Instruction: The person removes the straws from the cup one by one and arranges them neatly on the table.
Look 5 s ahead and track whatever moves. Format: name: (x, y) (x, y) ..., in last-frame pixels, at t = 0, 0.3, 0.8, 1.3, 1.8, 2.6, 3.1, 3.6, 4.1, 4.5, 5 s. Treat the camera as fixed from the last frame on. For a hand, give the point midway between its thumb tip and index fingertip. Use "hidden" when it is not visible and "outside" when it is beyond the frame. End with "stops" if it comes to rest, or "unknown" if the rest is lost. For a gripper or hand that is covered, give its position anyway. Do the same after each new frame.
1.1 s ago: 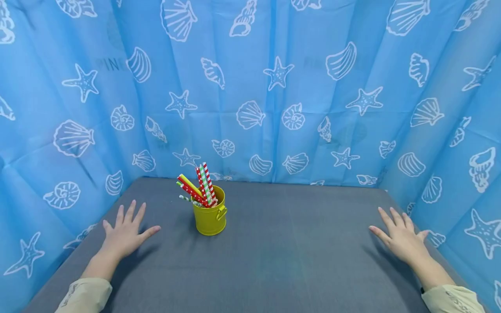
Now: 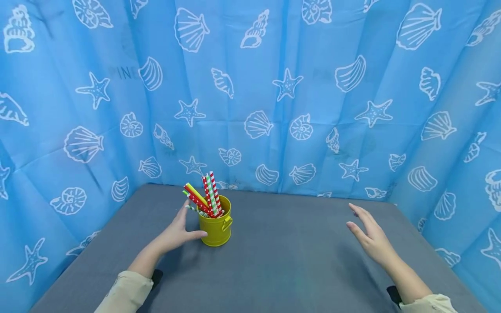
solid red straw: hidden hidden hidden hidden (215, 216) (226, 200) (254, 187) (277, 203) (265, 208) (265, 213) (263, 216)
left hand: (201, 215) (207, 205) (218, 206) (219, 206) (222, 206) stops
right hand: (353, 213) (323, 208) (272, 209) (236, 207) (222, 212) (238, 190) (270, 167) (274, 179) (271, 190) (270, 195) (268, 200)

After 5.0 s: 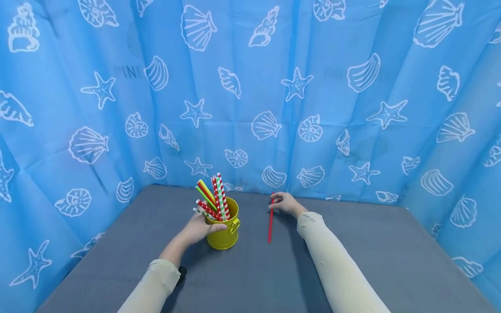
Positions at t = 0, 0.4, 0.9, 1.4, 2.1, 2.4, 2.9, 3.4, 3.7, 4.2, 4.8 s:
right hand: (275, 202) (274, 203) (274, 211) (273, 211) (273, 210) (275, 208) (269, 197) (249, 201) (235, 208) (217, 217) (216, 218)

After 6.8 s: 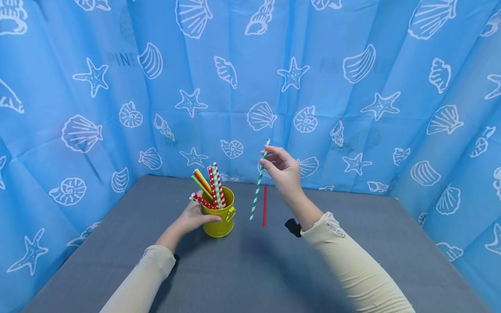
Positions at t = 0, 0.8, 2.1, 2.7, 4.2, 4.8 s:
teal and white striped straw: (259, 180) (282, 202) (276, 207) (272, 205) (279, 208) (279, 208)
right hand: (267, 155) (281, 173) (279, 194) (277, 198) (278, 204) (277, 203)

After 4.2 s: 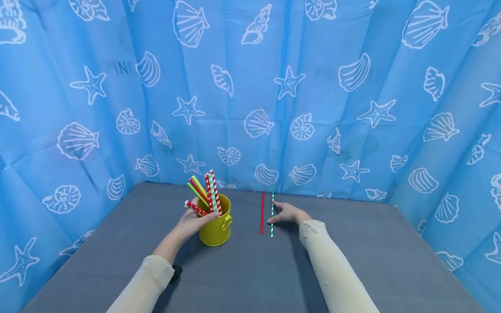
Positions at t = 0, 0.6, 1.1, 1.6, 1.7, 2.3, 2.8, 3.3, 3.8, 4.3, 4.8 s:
light green and white striped straw: hidden hidden hidden hidden hidden hidden hidden (201, 212) (203, 212) (212, 204) (226, 189)
right hand: (275, 211) (274, 210) (278, 206) (272, 193) (267, 194) (228, 196) (200, 198) (198, 205) (197, 206) (211, 191) (235, 166)

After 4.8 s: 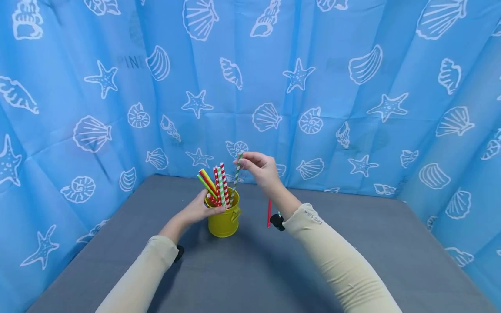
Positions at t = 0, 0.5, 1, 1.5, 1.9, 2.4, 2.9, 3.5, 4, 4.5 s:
light green and white striped straw: (235, 183) (265, 180) (279, 188) (294, 193) (296, 195) (296, 205) (290, 209) stops
right hand: (244, 160) (277, 146) (286, 162) (297, 173) (301, 177) (299, 189) (294, 197) (291, 199) (294, 209) (292, 209)

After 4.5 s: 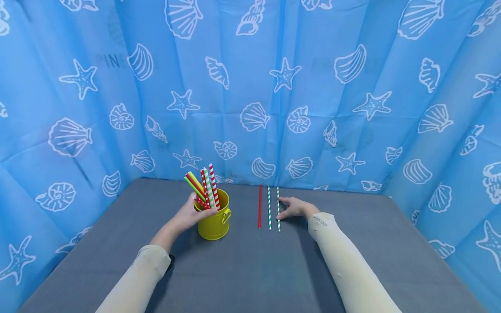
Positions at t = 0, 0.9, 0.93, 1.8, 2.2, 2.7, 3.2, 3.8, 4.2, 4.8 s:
solid green straw: (196, 191) (196, 191) (196, 191) (196, 191) (196, 191) (196, 191) (196, 191) (195, 194) (195, 194) (208, 192)
right hand: (282, 208) (283, 205) (283, 205) (280, 194) (257, 186) (222, 185) (199, 183) (192, 186) (193, 189) (211, 178)

